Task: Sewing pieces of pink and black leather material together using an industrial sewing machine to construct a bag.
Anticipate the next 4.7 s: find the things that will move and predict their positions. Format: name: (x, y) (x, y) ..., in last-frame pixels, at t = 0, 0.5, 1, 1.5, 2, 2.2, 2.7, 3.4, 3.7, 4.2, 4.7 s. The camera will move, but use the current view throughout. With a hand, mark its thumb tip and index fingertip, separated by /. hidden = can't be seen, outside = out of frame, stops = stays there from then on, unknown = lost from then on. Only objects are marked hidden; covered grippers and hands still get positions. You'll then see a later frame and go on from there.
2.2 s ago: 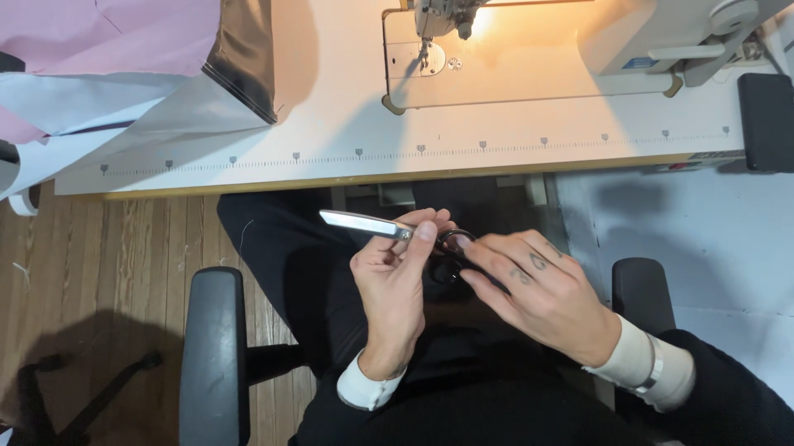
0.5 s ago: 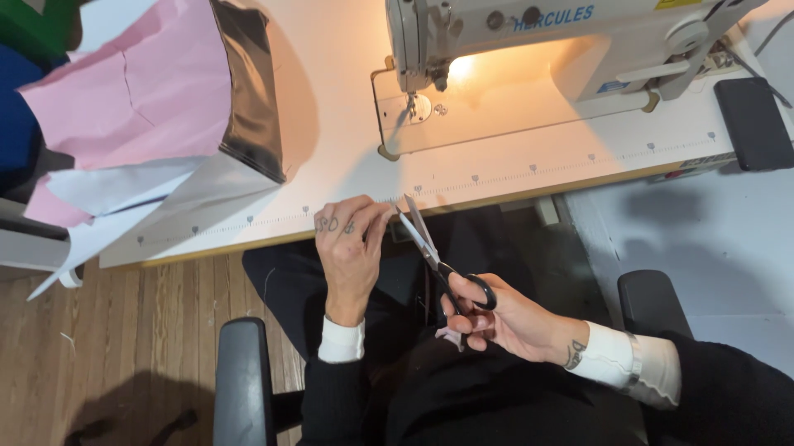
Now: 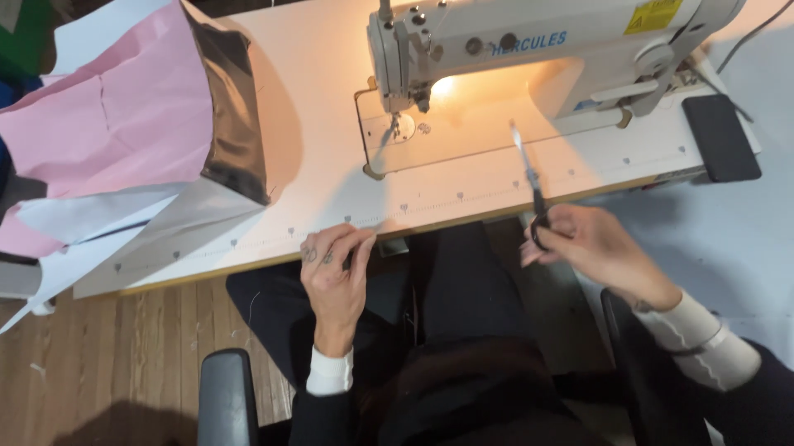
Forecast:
thin white sewing thread: (380, 228) (394, 237) (378, 218) (362, 218) (411, 181) (411, 170) (392, 127) (382, 118) stops
left hand: (373, 236)/(368, 231) (385, 242)/(377, 235) (397, 235)/(384, 221) (362, 222)/(362, 222) (267, 230)/(267, 229) (308, 197)/(306, 198) (361, 90)/(360, 96) (373, 113)/(371, 118) (374, 112)/(372, 119) (380, 116)/(377, 119) (379, 117)/(376, 119)
right hand: (532, 228)/(525, 237) (470, 102)/(473, 94) (393, 225)/(378, 199) (370, 220)/(365, 205) (419, 184)/(417, 175) (421, 174)/(418, 167) (399, 130)/(399, 126) (396, 127)/(396, 121) (397, 128)/(400, 127) (396, 129)/(396, 123) (401, 131)/(402, 129)

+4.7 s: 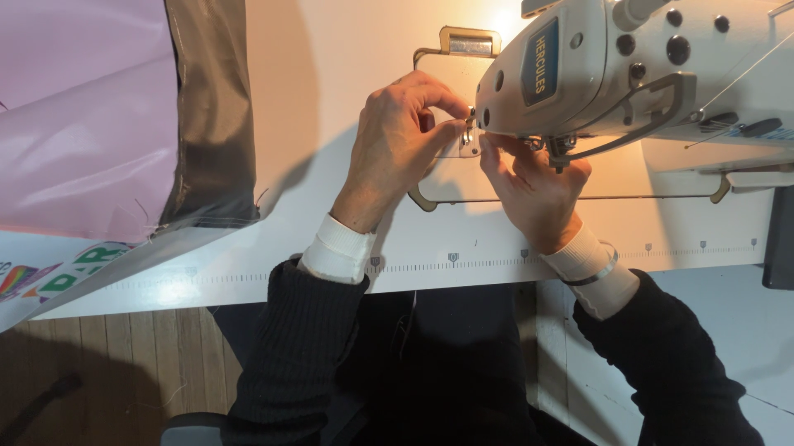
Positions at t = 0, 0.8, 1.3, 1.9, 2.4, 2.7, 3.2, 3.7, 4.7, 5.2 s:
thin white sewing thread: (474, 125) (469, 131) (472, 131) (469, 131) (468, 125) (471, 135) (457, 131) hidden hidden hidden
left hand: (473, 122)/(463, 118) (474, 128)/(464, 123) (475, 128)/(469, 124) (468, 116)/(453, 120) (449, 105)/(445, 104) (464, 141)/(472, 100) (428, 120)/(418, 120) (328, 249)/(338, 249) (427, 334)/(416, 292) outside/(412, 255)
right hand: (489, 142)/(494, 142) (480, 140)/(487, 133) (480, 138)/(487, 131) (475, 142)/(489, 135) (480, 143)/(488, 139) (478, 144)/(488, 138) (476, 146)/(491, 141) (513, 223)/(525, 208) (475, 342)/(465, 300) (476, 376)/(490, 345)

